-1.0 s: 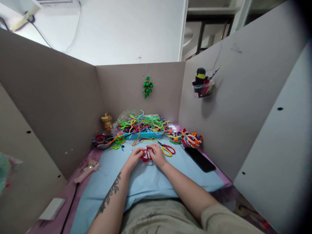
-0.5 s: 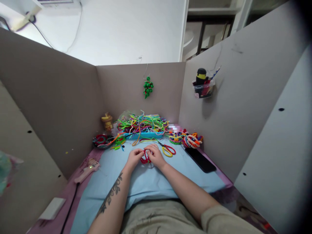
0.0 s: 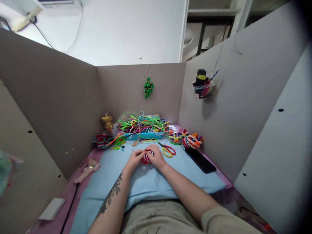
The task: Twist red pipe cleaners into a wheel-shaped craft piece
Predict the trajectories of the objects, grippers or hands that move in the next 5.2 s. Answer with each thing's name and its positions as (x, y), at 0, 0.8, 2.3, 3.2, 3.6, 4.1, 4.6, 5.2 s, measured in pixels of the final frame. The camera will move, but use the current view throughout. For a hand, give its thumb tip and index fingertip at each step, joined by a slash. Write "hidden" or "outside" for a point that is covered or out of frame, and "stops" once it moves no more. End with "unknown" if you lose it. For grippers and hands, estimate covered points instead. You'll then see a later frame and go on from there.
right hand: (146, 152)/(144, 151) (148, 150)/(146, 150) (152, 145)/(149, 142) (148, 152)/(147, 153) (149, 151)/(148, 152) (148, 151)/(148, 153) (147, 152)/(146, 151) (149, 153)/(145, 153)

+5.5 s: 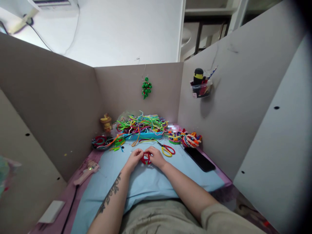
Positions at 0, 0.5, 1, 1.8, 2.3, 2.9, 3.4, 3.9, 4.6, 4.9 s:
left hand: (144, 152)/(144, 155) (145, 153)/(143, 153) (146, 157)/(143, 152) (148, 159)/(144, 153) (148, 158)/(143, 152) (148, 158)/(144, 153) (146, 155)/(142, 150) (144, 153)/(144, 156) stops
right hand: (146, 154)/(144, 155) (146, 155)/(143, 155) (146, 154)/(142, 153) (146, 155)/(145, 156) (145, 154)/(145, 155) (146, 153)/(147, 155) (150, 145)/(146, 145) (148, 151)/(148, 150) (145, 154)/(145, 154) (160, 140)/(163, 136)

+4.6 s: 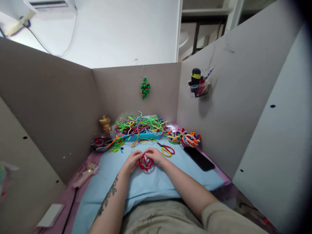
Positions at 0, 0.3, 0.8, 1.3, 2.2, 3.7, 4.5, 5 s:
right hand: (144, 155)/(144, 155) (160, 141)/(163, 136) (174, 138)/(173, 143) (163, 141)/(161, 141) (143, 154)/(144, 153) (147, 153)/(143, 151) (147, 154)/(143, 153) (147, 153)/(145, 155)

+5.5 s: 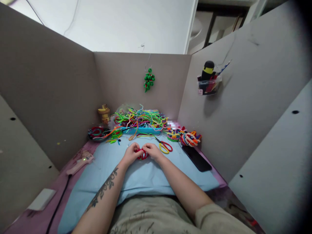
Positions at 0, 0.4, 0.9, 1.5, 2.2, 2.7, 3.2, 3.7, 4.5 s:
red pipe cleaner wheel: (143, 154) (144, 153) (142, 154) (140, 151) (142, 154) (142, 156) (142, 158) (141, 159) (134, 149)
left hand: (144, 151)/(139, 150) (142, 150)/(142, 149) (142, 148)/(142, 148) (138, 145)/(138, 147) (141, 148)/(141, 151) (142, 149)/(141, 152) (142, 149)/(142, 150) (142, 149)/(139, 148) (135, 141)/(133, 140)
right hand: (143, 148)/(143, 151) (144, 147)/(144, 150) (144, 147)/(143, 150) (149, 139)/(145, 142) (143, 147)/(142, 146) (142, 149)/(141, 148) (142, 149)/(143, 150) (142, 150)/(143, 152) (136, 142)/(135, 144)

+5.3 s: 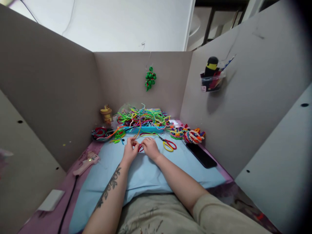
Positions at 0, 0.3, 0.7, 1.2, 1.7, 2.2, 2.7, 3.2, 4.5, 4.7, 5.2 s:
left hand: (139, 144)/(136, 139) (139, 144)/(139, 146) (134, 141)/(133, 144) (140, 144)/(139, 147) (139, 143)/(136, 143) (134, 141)/(133, 142) (132, 140)/(130, 143) (132, 140)/(130, 143) (140, 144)/(139, 145) stops
right hand: (142, 144)/(141, 145) (143, 143)/(141, 143) (143, 141)/(141, 139) (142, 146)/(141, 148) (140, 149)/(140, 144) (153, 136)/(152, 135) (149, 139)/(150, 137) (150, 139)/(152, 136) (141, 146)/(141, 148) (141, 146)/(140, 147) (143, 145)/(140, 145)

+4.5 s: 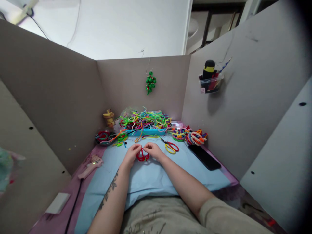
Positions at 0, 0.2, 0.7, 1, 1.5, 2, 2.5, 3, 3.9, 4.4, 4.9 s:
red pipe cleaner wheel: (143, 155) (143, 155) (144, 153) (144, 154) (145, 156) (145, 155) (144, 156) (145, 155) (145, 156) (147, 146) (142, 144)
right hand: (143, 148)/(144, 150) (143, 149)/(143, 150) (145, 148)/(142, 147) (145, 147)/(143, 148) (143, 149)/(144, 150) (145, 147)/(144, 148) (144, 147)/(143, 149) (144, 147)/(144, 151) (144, 148)/(146, 152) (150, 139)/(150, 143) (150, 141)/(149, 142)

